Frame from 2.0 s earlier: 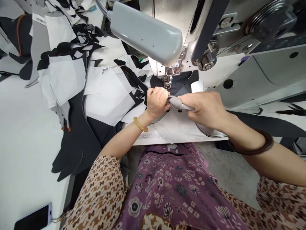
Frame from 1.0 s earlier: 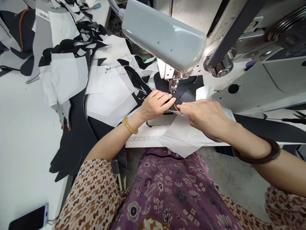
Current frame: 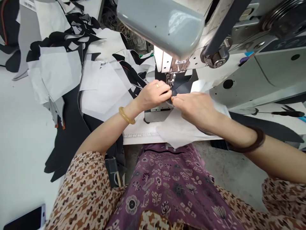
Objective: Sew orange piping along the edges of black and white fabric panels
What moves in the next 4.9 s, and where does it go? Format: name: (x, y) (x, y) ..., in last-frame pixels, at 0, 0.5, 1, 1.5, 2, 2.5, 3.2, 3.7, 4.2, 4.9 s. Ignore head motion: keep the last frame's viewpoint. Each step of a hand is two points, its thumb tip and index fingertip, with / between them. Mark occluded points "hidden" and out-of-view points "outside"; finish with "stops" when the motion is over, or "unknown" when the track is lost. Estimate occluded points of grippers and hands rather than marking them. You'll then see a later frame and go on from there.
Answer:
black and white fabric panel with orange piping: (184, 114) (183, 111) (181, 111) (187, 107) (195, 121) (191, 117) (193, 112) (195, 125) (194, 117) (193, 121)
right hand: (186, 101)/(181, 106) (188, 98)/(185, 105) (184, 106)/(186, 107) (190, 112)/(191, 113) (181, 110)/(179, 114) (191, 106)/(185, 110) (198, 115)/(200, 106) (186, 103)/(183, 108) (192, 99)/(190, 109) (180, 103)/(179, 110)

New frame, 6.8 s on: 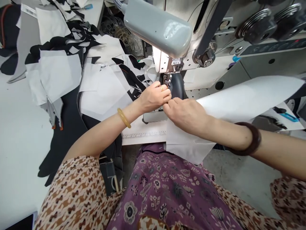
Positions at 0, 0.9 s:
black and white fabric panel with orange piping: (194, 112) (190, 99)
left hand: (169, 95)/(166, 98) (160, 96)/(166, 94)
right hand: (176, 106)/(174, 111) (170, 117)/(166, 112)

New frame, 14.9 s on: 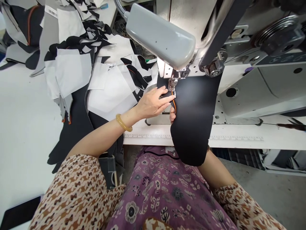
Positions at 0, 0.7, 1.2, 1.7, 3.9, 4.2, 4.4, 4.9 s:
black and white fabric panel with orange piping: (190, 105) (189, 102) (185, 98) (185, 95) hidden (183, 101) stops
black, white and grey fabric panel with orange piping: (73, 73) (73, 73) (73, 73) (73, 73) (73, 73) (72, 76) (74, 74) (83, 78)
left hand: (168, 104)/(174, 97) (165, 98)/(173, 95) (171, 100)/(173, 98) (170, 101)/(172, 100) (89, 110)/(93, 109) (77, 105)/(66, 104) (80, 106)/(65, 106) (97, 103)/(94, 97)

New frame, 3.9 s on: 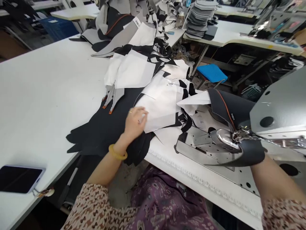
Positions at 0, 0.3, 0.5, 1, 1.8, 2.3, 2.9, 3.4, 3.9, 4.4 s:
black, white and grey fabric panel with orange piping: (134, 72) (133, 73) (135, 72) (157, 85) (192, 174) (202, 192) (203, 185) (207, 171) (212, 170) (225, 172)
left hand: (144, 114)/(146, 114) (123, 98)/(115, 93) (124, 100)/(113, 94) (171, 119)/(164, 109) (166, 143)/(162, 135) (189, 163)/(181, 168) (207, 150)/(200, 151) (227, 134)/(222, 136) (219, 145)/(220, 142) (220, 151)/(231, 145)

